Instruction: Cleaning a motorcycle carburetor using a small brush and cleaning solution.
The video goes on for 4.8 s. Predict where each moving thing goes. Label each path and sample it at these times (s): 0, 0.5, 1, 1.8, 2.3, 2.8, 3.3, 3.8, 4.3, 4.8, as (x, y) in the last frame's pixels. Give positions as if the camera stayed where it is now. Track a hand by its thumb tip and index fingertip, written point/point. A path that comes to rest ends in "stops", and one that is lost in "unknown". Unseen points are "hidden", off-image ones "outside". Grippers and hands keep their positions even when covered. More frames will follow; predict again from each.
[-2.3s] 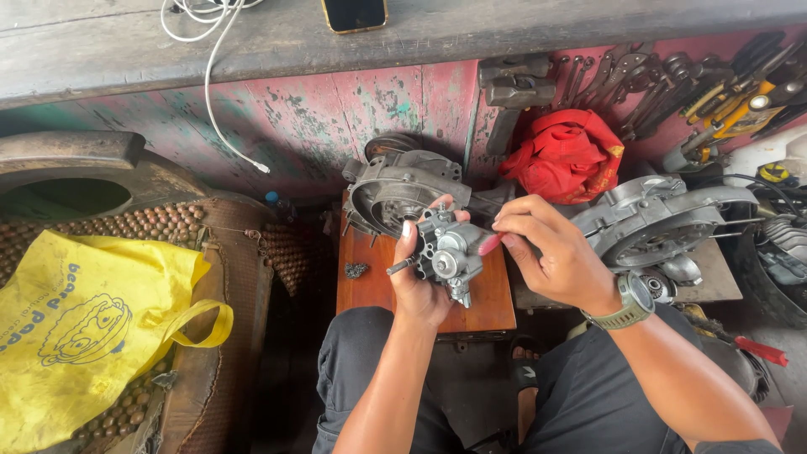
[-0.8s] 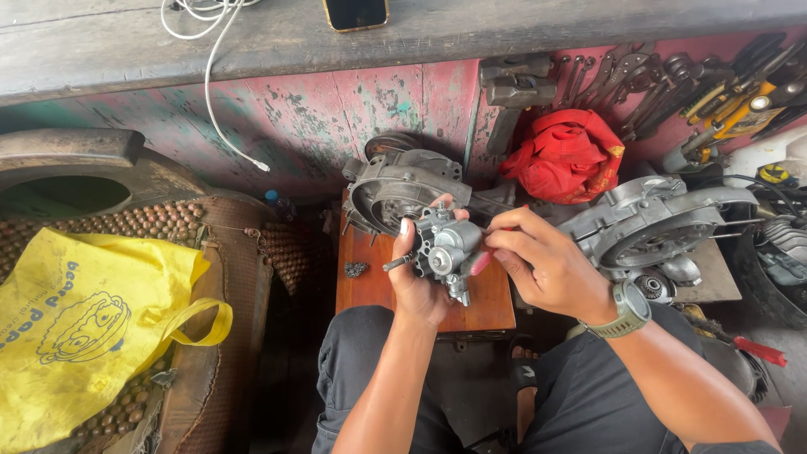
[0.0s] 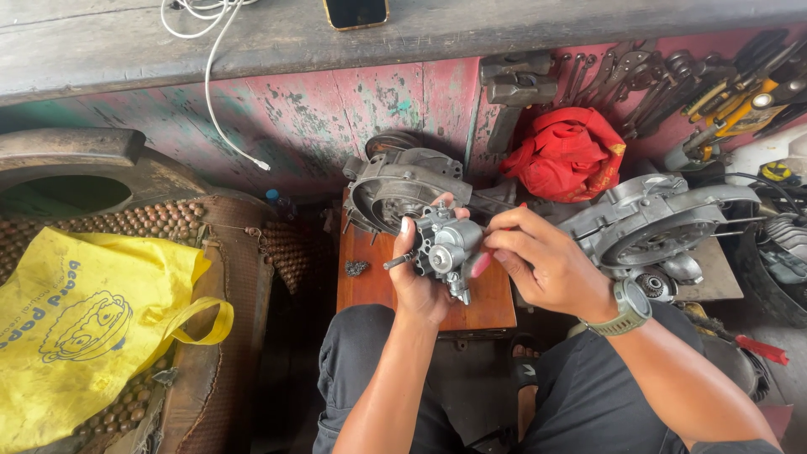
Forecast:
left hand: (406, 222)/(447, 195) (403, 221)/(444, 195) (400, 218)/(447, 189) (397, 220)/(442, 195) (395, 217)/(443, 192) stops

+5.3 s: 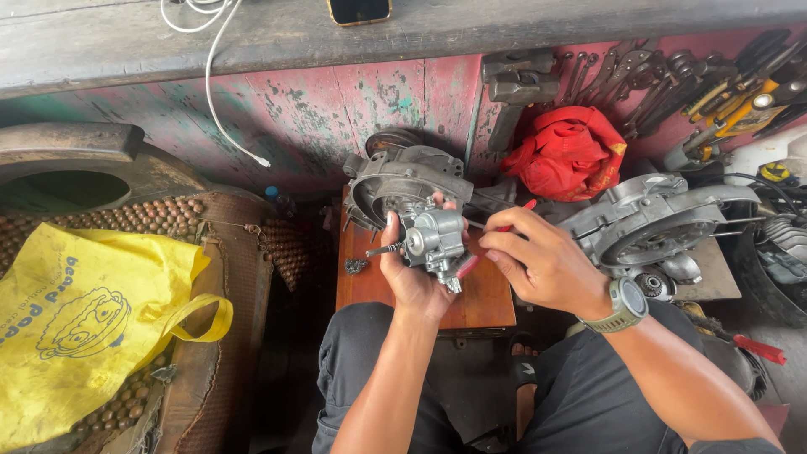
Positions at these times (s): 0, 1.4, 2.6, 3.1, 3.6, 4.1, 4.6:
left hand: (392, 215)/(438, 193) (390, 217)/(429, 192) (399, 217)/(423, 191) (396, 216)/(419, 192) (396, 214)/(419, 191) (393, 214)/(416, 193) (395, 217)/(412, 194)
right hand: (489, 246)/(477, 244) (490, 244)/(481, 242) (487, 248)/(483, 245) (492, 246)/(486, 248) (487, 241)/(485, 240) (490, 238)/(488, 240) (498, 237)/(494, 235)

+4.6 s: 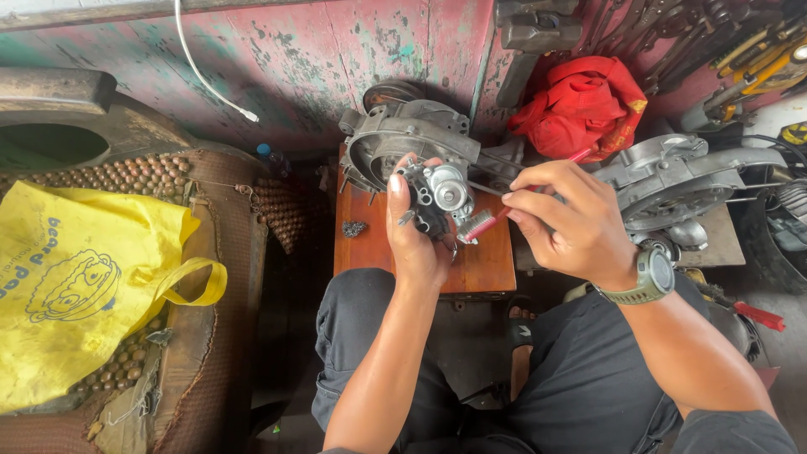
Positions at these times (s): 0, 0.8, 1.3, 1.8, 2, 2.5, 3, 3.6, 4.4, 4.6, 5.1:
silver metal carburetor: (438, 197) (444, 192) (451, 190) (456, 193) (456, 192) (457, 194) (458, 193) (463, 197) (468, 196) (471, 193) (468, 202)
red toothbrush: (497, 218) (507, 205) (514, 204) (528, 193) (519, 204) (536, 185) (513, 199) (542, 175) (578, 181) (600, 170) (548, 194)
left hand: (396, 181)/(415, 154) (411, 183)/(406, 159) (423, 184)/(410, 156) (428, 189)/(410, 157) (429, 187)/(411, 155) (432, 188)/(412, 156) (442, 189)/(415, 155) (450, 193)/(426, 157) (467, 197)/(442, 156) (471, 203)/(449, 157) (511, 249)/(429, 187)
right hand: (509, 204)/(505, 202) (518, 193)/(515, 190) (525, 190)/(522, 186) (541, 175)/(533, 175) (530, 185)/(523, 186) (551, 173)/(546, 174) (528, 186)/(519, 194) (556, 164)/(546, 163) (571, 171)/(539, 181) (606, 166)/(554, 162) (566, 190)/(554, 181)

